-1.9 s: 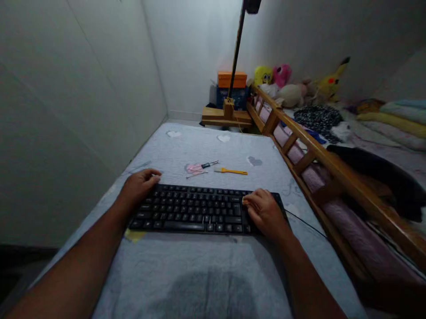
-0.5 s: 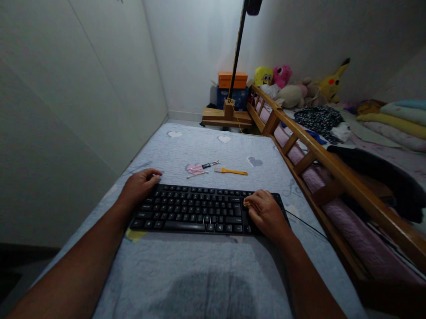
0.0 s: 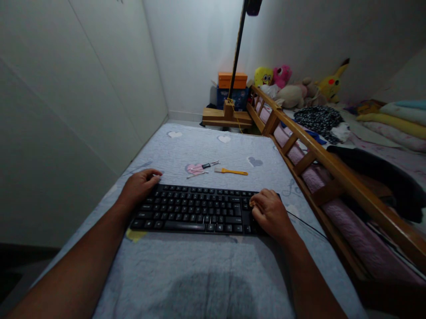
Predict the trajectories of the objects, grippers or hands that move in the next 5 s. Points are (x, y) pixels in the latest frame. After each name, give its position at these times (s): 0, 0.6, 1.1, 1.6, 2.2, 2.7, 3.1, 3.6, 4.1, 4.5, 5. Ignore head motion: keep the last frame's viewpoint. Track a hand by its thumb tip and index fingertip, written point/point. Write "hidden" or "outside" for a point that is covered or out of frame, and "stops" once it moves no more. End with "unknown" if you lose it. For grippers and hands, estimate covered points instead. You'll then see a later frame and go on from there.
right hand: (256, 206)/(251, 207) (250, 207)/(241, 205) (256, 207)/(250, 207) (259, 207)/(254, 208) (261, 204)/(257, 207) (259, 203)/(254, 204) (257, 203)/(251, 204) (257, 203)/(251, 203) (256, 203)/(251, 204) (259, 204)/(252, 203) (256, 202)/(249, 201)

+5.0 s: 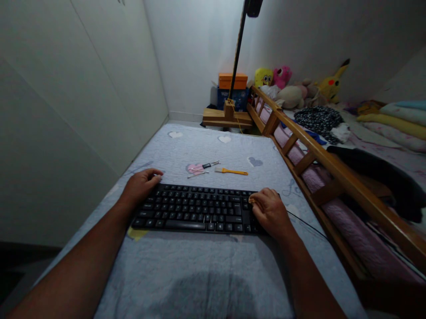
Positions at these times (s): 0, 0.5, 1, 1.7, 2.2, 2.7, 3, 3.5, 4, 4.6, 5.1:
small yellow-orange cleaning wad: (251, 200) (250, 202) (255, 202) (249, 201) (255, 201) (259, 200) (261, 200) (252, 198) stops
right hand: (255, 202)/(249, 201) (256, 205)/(249, 205) (259, 205)/(254, 206) (254, 203)/(247, 201) (258, 203)/(252, 203) (262, 202)/(256, 201) (264, 201)/(258, 200) (257, 201)/(250, 199) stops

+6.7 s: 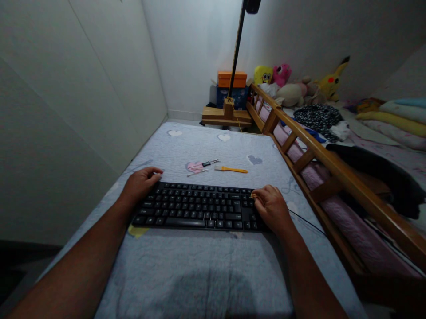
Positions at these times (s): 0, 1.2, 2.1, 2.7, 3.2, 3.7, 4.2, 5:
small yellow-orange cleaning wad: (254, 195) (253, 196) (254, 196) (254, 195) (254, 195) (252, 194) (236, 190) (252, 193)
right hand: (257, 198)/(251, 196) (256, 199)/(250, 198) (257, 199)/(250, 198) (257, 199)/(251, 198) (258, 199)/(252, 198) (255, 197)/(249, 196) (237, 192)/(233, 192) (256, 194)/(250, 194)

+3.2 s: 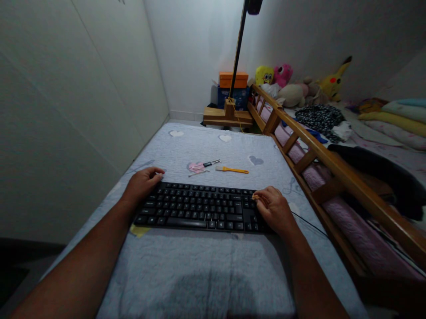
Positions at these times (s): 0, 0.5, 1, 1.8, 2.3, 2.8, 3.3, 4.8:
small yellow-orange cleaning wad: (255, 196) (253, 195) (237, 190) (254, 193) (260, 192) (248, 193) (257, 193) (248, 204)
right hand: (259, 199)/(253, 199) (257, 197)/(250, 196) (239, 192)/(234, 192) (257, 195)/(251, 195) (263, 193)/(256, 193) (251, 195)/(245, 194) (261, 196)/(254, 195) (253, 205)/(246, 206)

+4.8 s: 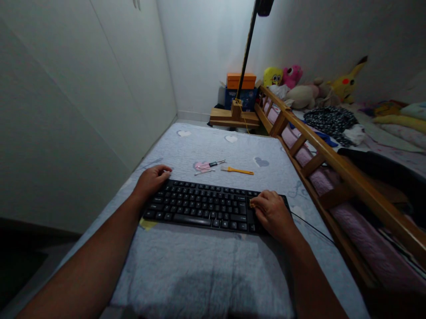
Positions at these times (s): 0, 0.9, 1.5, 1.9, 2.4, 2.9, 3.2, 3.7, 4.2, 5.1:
small yellow-orange cleaning wad: (252, 205) (267, 206) (255, 206) (263, 207) (258, 214) (260, 224) (260, 231) (258, 228) (255, 227) (275, 223)
right hand: (258, 206)/(250, 206) (272, 208)/(265, 208) (262, 209)/(252, 208) (269, 207)/(261, 207) (262, 215)/(255, 215) (264, 225)/(256, 226) (265, 232)/(258, 234) (262, 231)/(256, 233) (259, 228)/(251, 229) (277, 223)/(272, 227)

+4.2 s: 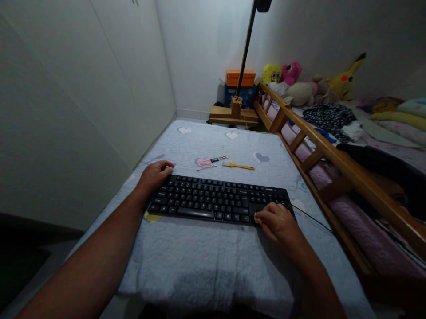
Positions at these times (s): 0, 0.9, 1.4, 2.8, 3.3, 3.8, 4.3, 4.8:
small yellow-orange cleaning wad: (257, 218) (277, 214) (270, 195) (276, 192) (275, 197) (278, 203) (274, 196) (280, 196)
right hand: (261, 219)/(253, 220) (279, 214)/(273, 218) (272, 196)/(267, 197) (279, 194)/(274, 194) (278, 199)/(273, 198) (281, 204)/(276, 204) (277, 198)/(271, 197) (283, 198)/(277, 197)

